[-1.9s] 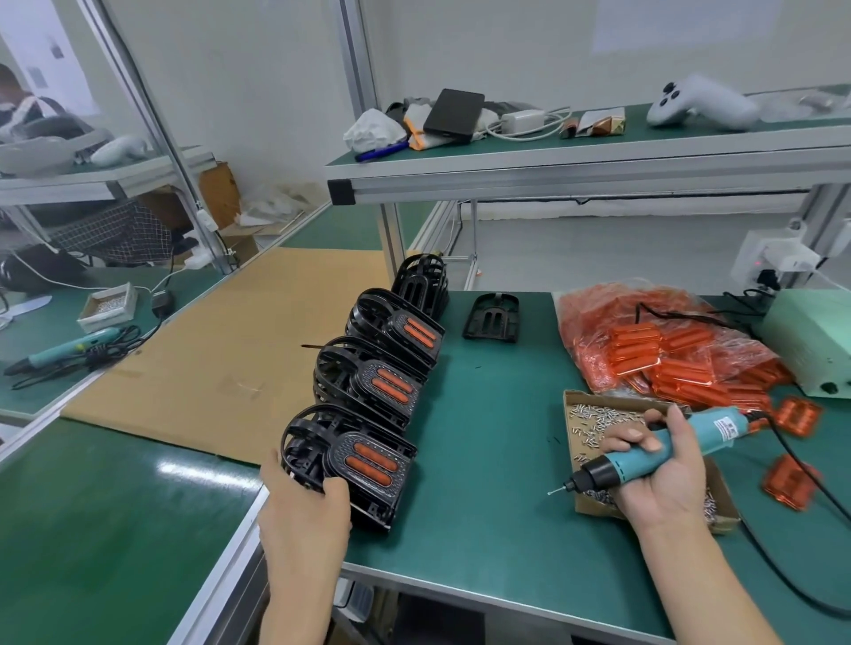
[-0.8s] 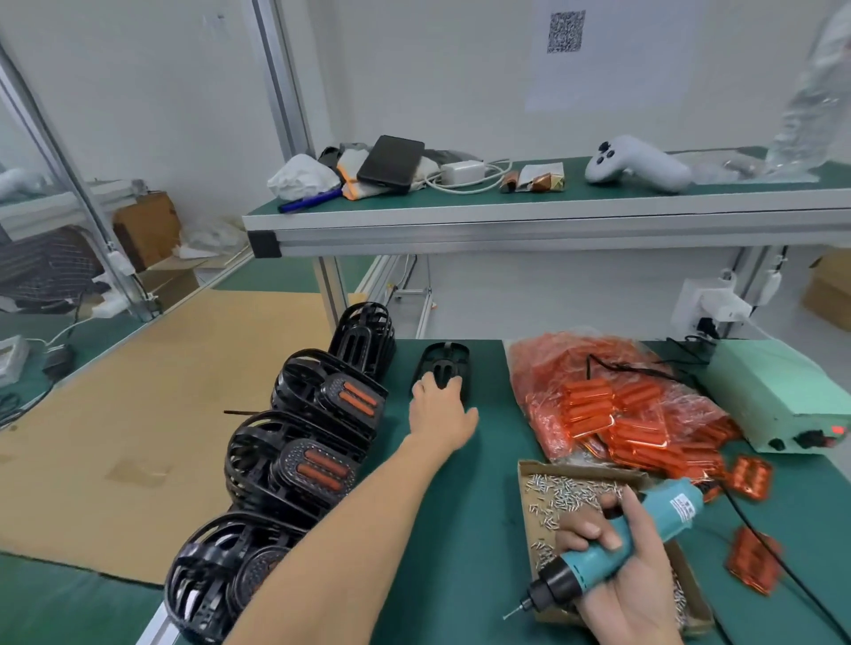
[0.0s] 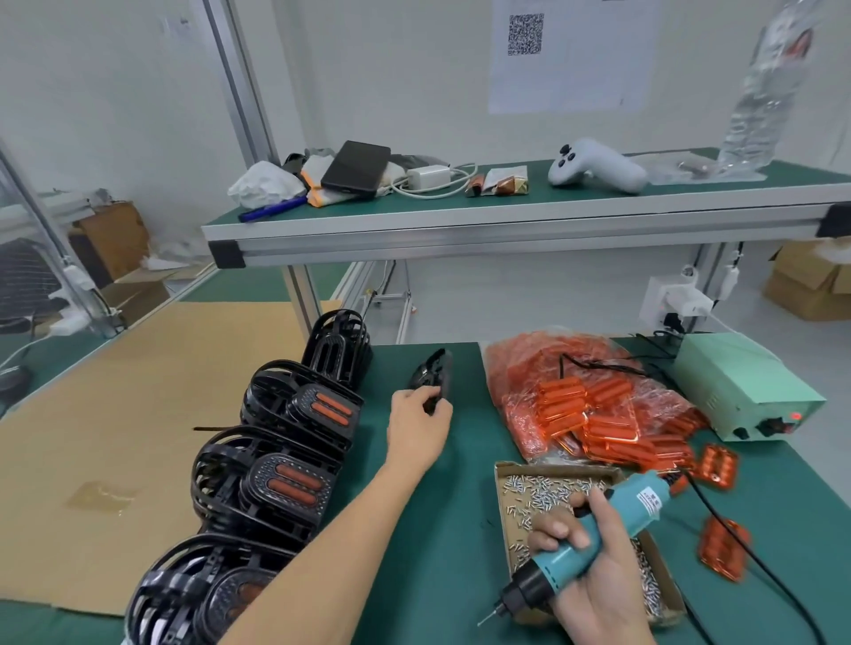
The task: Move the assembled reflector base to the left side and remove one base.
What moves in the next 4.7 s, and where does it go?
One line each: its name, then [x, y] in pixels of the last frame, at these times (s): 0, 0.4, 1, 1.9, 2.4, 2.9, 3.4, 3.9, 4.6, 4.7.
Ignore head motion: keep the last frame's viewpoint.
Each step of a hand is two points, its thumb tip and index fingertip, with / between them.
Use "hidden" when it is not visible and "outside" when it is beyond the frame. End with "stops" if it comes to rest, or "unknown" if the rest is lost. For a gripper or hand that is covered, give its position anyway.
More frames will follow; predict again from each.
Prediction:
teal electric screwdriver: [586, 547] [589, 546] [591, 545] [597, 548] [595, 547] [593, 539] [598, 527] [617, 553] [613, 559] [609, 557]
black plastic base: [431, 379] [438, 532] [451, 600] [452, 640] stops
left hand: [442, 403]/[446, 398] [438, 561]/[443, 539] [419, 643]/[437, 633] [526, 501]/[522, 502] [532, 490]/[529, 503] [451, 560]/[458, 564] [443, 592]/[451, 618] [536, 524]/[539, 532] [549, 449]/[555, 445] [544, 446]/[553, 441]
right hand: [585, 488]/[574, 503] [584, 488]/[580, 505] [594, 488]/[584, 505] [601, 487]/[588, 504] [601, 488]/[588, 507] [599, 484]/[588, 501] [601, 467]/[588, 487] [624, 493]/[612, 511] [622, 497]/[609, 513] [616, 496]/[604, 513]

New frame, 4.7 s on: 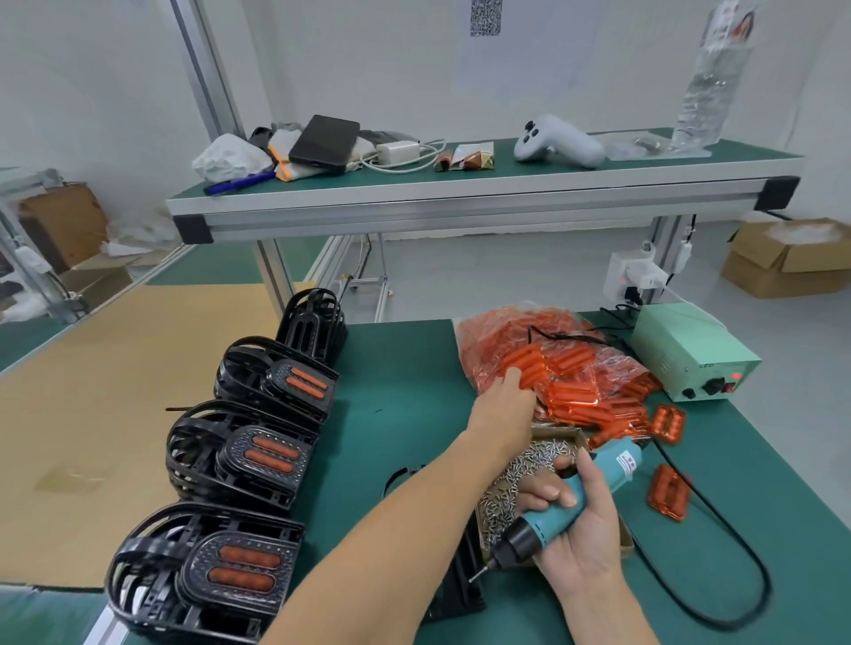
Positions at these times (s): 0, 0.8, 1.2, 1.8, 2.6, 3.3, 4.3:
orange reflector: [523, 362] [416, 536] [424, 573] [421, 581] [423, 575] [405, 553] [408, 568]
left hand: [512, 411]/[520, 407] [423, 539]/[416, 558] [450, 587]/[431, 578] [443, 597]/[434, 556] [439, 588]/[437, 542] [445, 550]/[405, 526] [423, 586]/[425, 569]

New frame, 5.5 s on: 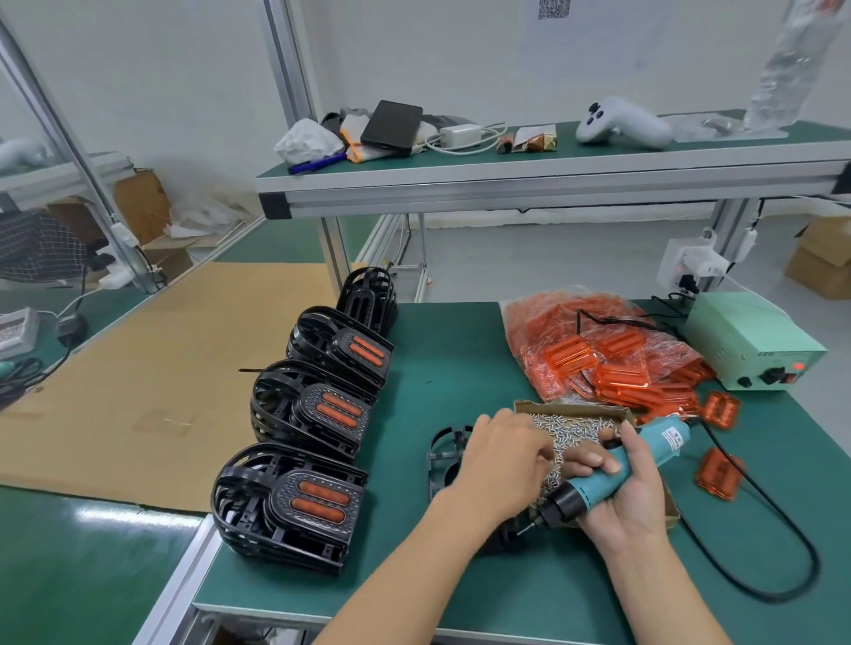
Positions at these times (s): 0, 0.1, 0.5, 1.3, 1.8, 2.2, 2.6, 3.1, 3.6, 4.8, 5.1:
teal electric screwdriver: [613, 471] [614, 472] [611, 471] [611, 468] [603, 464] [591, 464] [584, 458] [543, 395] [502, 389] [471, 405] [496, 410]
small silver screw: hidden hidden hidden [514, 518] [500, 511] [486, 515] [481, 512] hidden hidden hidden hidden
left hand: [548, 453]/[549, 454] [542, 459]/[542, 456] [541, 464]/[541, 468] [502, 499]/[507, 517] [486, 508]/[493, 516] [474, 506]/[486, 527] [464, 511]/[473, 535] [467, 482]/[469, 481] [476, 481]/[473, 483] [463, 524]/[460, 503] [463, 522]/[460, 500]
right hand: [617, 420]/[606, 436] [618, 420]/[607, 436] [616, 420]/[605, 438] [622, 419]/[612, 440] [610, 416]/[601, 434] [592, 417]/[587, 436] [582, 412]/[577, 431] [508, 362]/[516, 379] [463, 371]/[470, 392] [430, 399]/[441, 416] [455, 405]/[467, 415]

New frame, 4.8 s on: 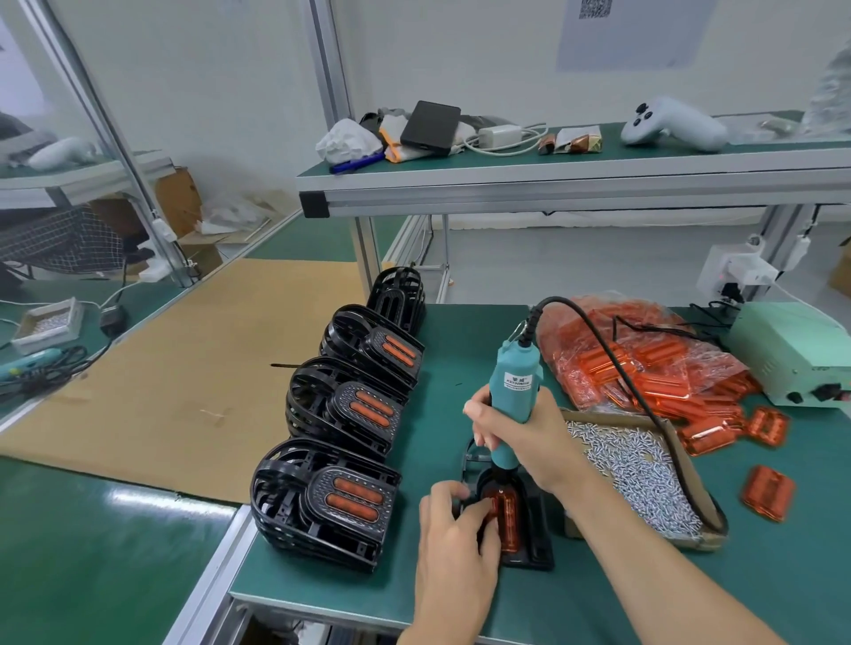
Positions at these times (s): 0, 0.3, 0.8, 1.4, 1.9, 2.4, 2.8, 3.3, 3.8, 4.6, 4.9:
teal electric screwdriver: [511, 410] [538, 416] [678, 469] [673, 484] [675, 482] [666, 468] [660, 463] [650, 458] [645, 451] [554, 431] [535, 433]
small silver screw: hidden hidden hidden hidden [572, 468] [547, 509] [540, 506] [530, 509] [525, 506] hidden hidden
left hand: [496, 529]/[493, 509] [496, 528]/[493, 505] [521, 482]/[517, 470] [568, 480]/[575, 464] [567, 475]/[578, 473] [545, 521]/[545, 513] [533, 508]/[544, 527] [522, 496]/[532, 514] [508, 487]/[522, 522] [512, 542]/[506, 531] [511, 542]/[505, 530]
right hand: [469, 401]/[479, 419] [495, 409]/[507, 419] [691, 420]/[675, 433] [686, 435]/[673, 448] [689, 437]/[676, 450] [683, 421]/[668, 435] [670, 413]/[657, 430] [655, 410]/[643, 427] [643, 403]/[631, 421] [504, 410]/[518, 433] [488, 416]/[499, 441]

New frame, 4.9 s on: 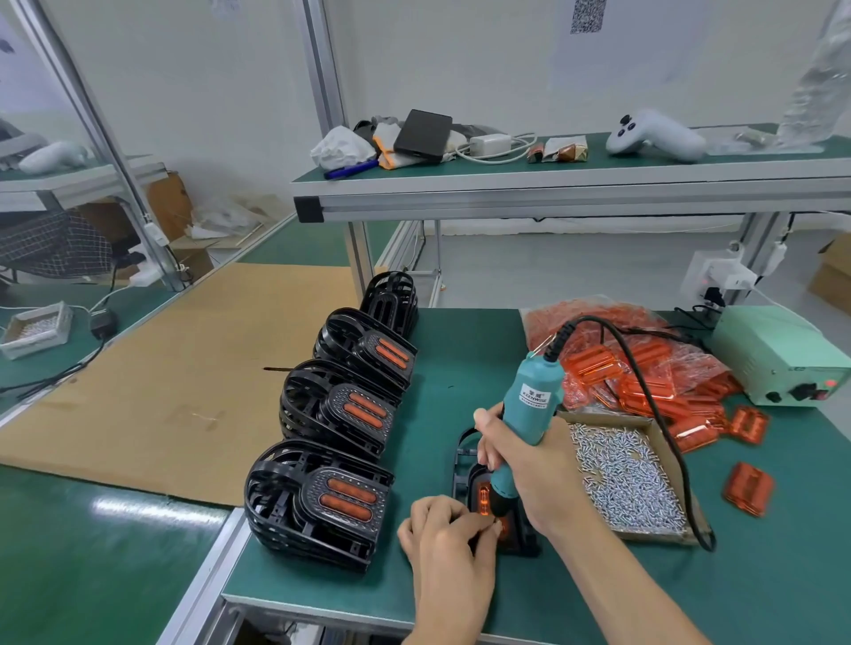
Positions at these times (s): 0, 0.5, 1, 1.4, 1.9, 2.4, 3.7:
teal electric screwdriver: [524, 431] [514, 437] [498, 449] [543, 442] [643, 441] [654, 476] [652, 484]
black plastic base: [488, 489] [488, 489] [488, 489] [488, 489] [488, 489] [509, 487] [451, 448]
orange reflector: [489, 509] [489, 509] [489, 509] [489, 509] [489, 509] [496, 498] [448, 460]
left hand: [502, 540]/[496, 528] [502, 542]/[496, 529] [501, 546]/[491, 537] [510, 550]/[501, 532] [505, 543]/[500, 532] [575, 550]/[510, 484] [490, 499]/[459, 455]
right hand: [479, 414]/[490, 439] [468, 424]/[483, 450] [453, 450]/[449, 449] [499, 437]/[503, 441] [635, 397]/[626, 410] [667, 431]/[652, 440] [662, 439]/[651, 449]

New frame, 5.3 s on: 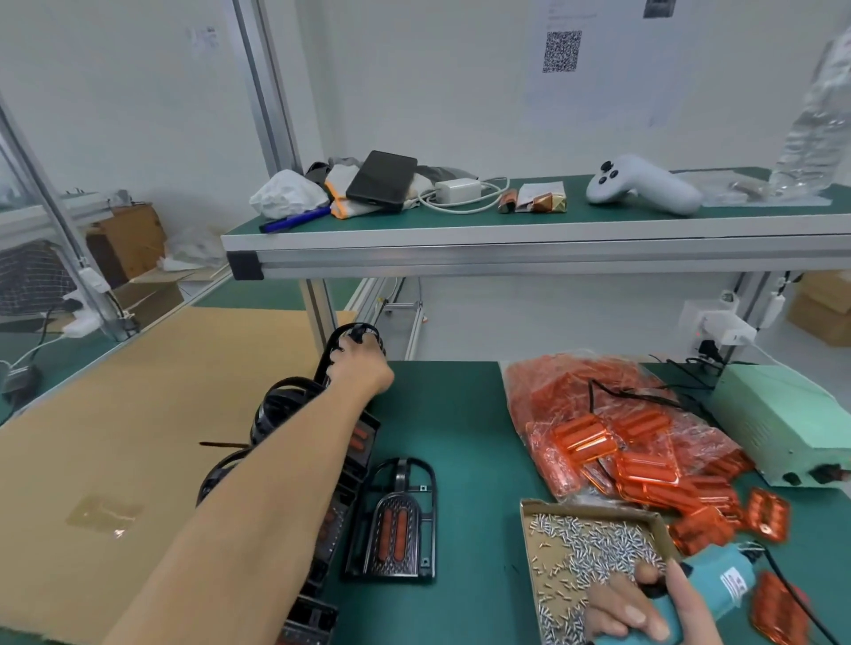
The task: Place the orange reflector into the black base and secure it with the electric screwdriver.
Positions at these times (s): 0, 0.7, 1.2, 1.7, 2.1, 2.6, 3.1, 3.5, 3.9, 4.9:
black plastic base: hidden hidden hidden [447, 467] outside outside outside stops
orange reflector: [584, 439] [584, 439] [584, 439] [584, 439] [584, 439] [584, 439] [584, 439] [590, 438] [576, 416] outside

